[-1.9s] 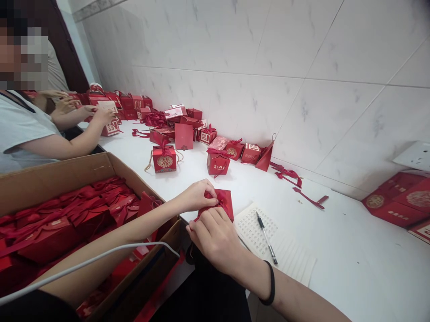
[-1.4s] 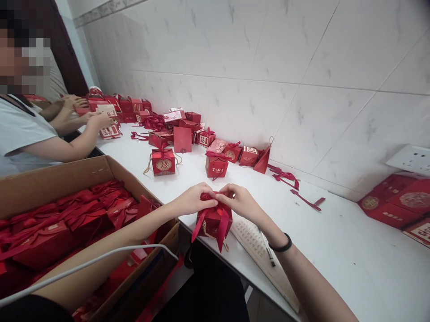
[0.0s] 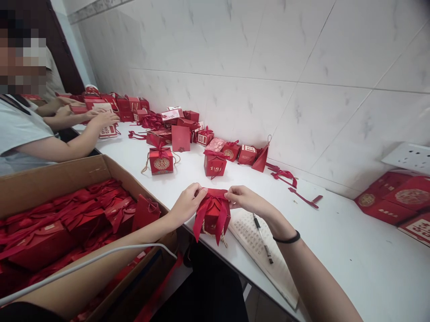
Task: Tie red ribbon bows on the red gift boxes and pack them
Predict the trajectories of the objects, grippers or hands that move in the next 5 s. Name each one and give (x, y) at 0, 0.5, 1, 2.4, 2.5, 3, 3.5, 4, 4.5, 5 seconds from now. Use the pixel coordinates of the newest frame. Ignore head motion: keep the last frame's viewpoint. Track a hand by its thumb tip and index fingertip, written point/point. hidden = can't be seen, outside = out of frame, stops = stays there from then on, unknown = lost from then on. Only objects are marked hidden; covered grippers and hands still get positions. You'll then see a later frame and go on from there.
left hand: (207, 188)/(200, 198) (208, 191)/(205, 196) (208, 192)/(205, 196) (208, 194)/(205, 194) (206, 194)/(203, 196) (207, 193)/(201, 199) (200, 192)/(195, 196) (207, 187)/(198, 199) (203, 190)/(196, 200) (205, 185)/(202, 186)
right hand: (224, 195)/(227, 200) (226, 195)/(227, 199) (224, 191)/(221, 195) (224, 194)/(225, 195) (225, 194)/(226, 198) (226, 196)/(227, 205) (227, 195)/(230, 203) (224, 190)/(234, 202) (224, 194)/(233, 203) (245, 207)/(255, 214)

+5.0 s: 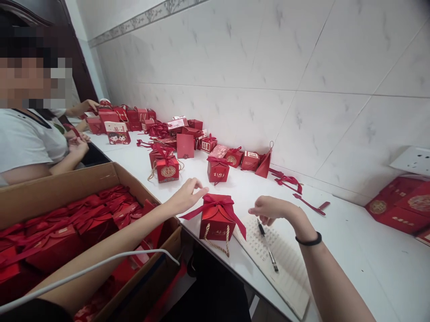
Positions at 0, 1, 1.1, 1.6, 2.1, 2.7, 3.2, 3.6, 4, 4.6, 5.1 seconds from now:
red gift box with gold rope handles: (217, 219) (96, 197) (85, 204) (73, 269) (99, 250) (107, 246) (100, 237) hidden hidden hidden hidden
clear pen with black cap: (267, 245) (267, 245) (267, 245) (267, 245) (267, 245) (267, 245) (264, 252) (275, 226) (294, 217) (282, 247) (279, 245)
lined paper notepad: (273, 259) (273, 259) (273, 259) (273, 259) (273, 259) (273, 259) (273, 259) (271, 253) (262, 259) (251, 256) (254, 258)
left hand: (208, 190)/(205, 192) (73, 185)/(98, 197) (62, 195)/(87, 205) (89, 255)/(91, 228) (105, 256)/(108, 229) (103, 256)/(105, 230) (116, 211)/(109, 206) (243, 234)/(245, 223) (234, 231)/(246, 226) (239, 225)/(242, 224) (238, 226)/(242, 224)

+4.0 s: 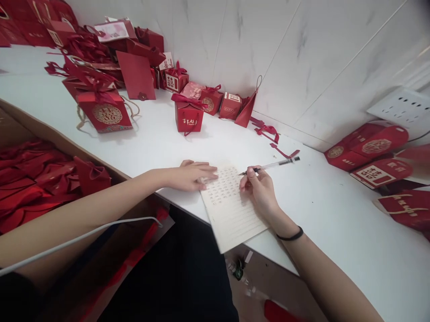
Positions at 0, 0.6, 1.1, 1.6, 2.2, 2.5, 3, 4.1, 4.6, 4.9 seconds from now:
red gift box with red cord handles: (189, 114) (189, 114) (189, 114) (189, 114) (189, 114) (189, 114) (184, 117) (209, 170) (217, 174) (220, 178)
clear pen with black cap: (269, 166) (252, 194) (249, 193) (250, 193) (268, 185) (266, 174) (241, 188) (257, 192) stops
lined paper notepad: (232, 207) (220, 205) (226, 211) stops
left hand: (205, 186)/(218, 179) (210, 179)/(214, 177) (210, 180)/(215, 177) (210, 180)/(215, 177) (208, 181)/(214, 178) (189, 147)/(189, 131) (183, 108)/(173, 88) (203, 142)/(204, 140) (213, 149)/(214, 149) (229, 140)/(224, 150)
right hand: (247, 166)/(248, 172) (225, 188)/(237, 197) (224, 190)/(236, 197) (225, 191)/(237, 197) (241, 175)/(248, 188) (252, 163)/(238, 170) (237, 173)/(229, 171) (229, 155)/(231, 162) (239, 150)/(235, 160) (247, 149)/(243, 161)

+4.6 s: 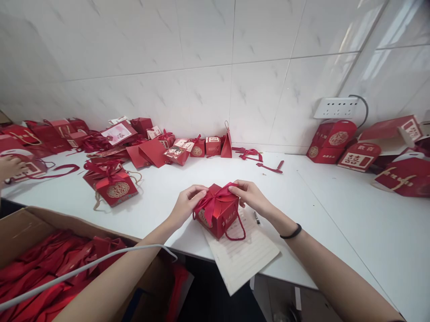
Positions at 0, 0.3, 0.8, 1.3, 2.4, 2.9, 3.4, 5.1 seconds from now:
red gift box with red cord handles: (218, 211) (222, 214) (222, 216) (221, 215) (225, 219) stops
left hand: (208, 191)/(210, 190) (216, 181)/(217, 188) (220, 198)/(219, 197) (220, 201)/(219, 204) (224, 207)/(222, 208) (225, 209)/(223, 204) (223, 200)/(220, 206) (226, 200)/(223, 205)
right hand: (228, 185)/(229, 193) (233, 183)/(235, 192) (234, 193)/(226, 191) (244, 209)/(235, 212) (249, 185)/(243, 189) (241, 193)/(238, 194) (242, 201)/(243, 201) unknown

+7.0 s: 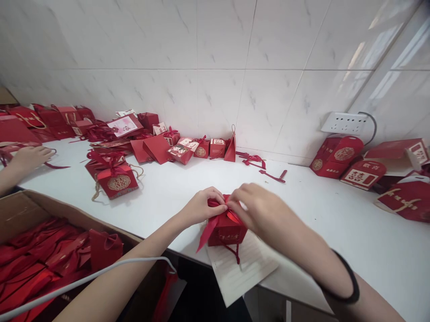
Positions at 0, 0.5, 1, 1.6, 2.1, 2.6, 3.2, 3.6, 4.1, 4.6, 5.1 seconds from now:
left hand: (226, 208)/(224, 210) (227, 207)/(226, 210) (227, 206)/(225, 209) (227, 207)/(226, 210) (227, 208)/(225, 210) (227, 208)/(229, 209) (210, 194)/(212, 196) (209, 206)/(210, 201) (214, 209)/(208, 212) (220, 198)/(212, 207) (223, 206)/(213, 214)
right hand: (229, 205)/(231, 210) (236, 206)/(234, 203) (239, 201)/(237, 205) (228, 195)/(232, 197) (229, 193)/(232, 197) (230, 202)/(229, 201) (233, 195)/(243, 204) (231, 200)/(244, 205) stops

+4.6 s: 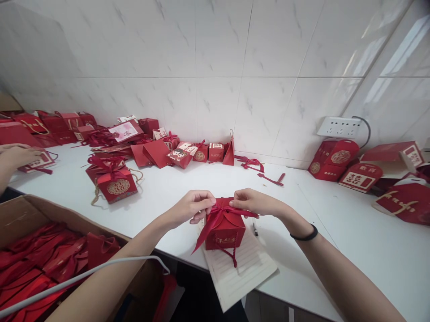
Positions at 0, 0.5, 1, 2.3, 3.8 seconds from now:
left hand: (217, 201)/(210, 210) (220, 208)/(211, 217) (216, 201)/(205, 209) (215, 210)/(205, 211) (222, 210)/(222, 213)
right hand: (228, 204)/(242, 207) (230, 204)/(242, 207) (230, 203)/(242, 207) (229, 203)/(240, 208) (245, 222)/(255, 227)

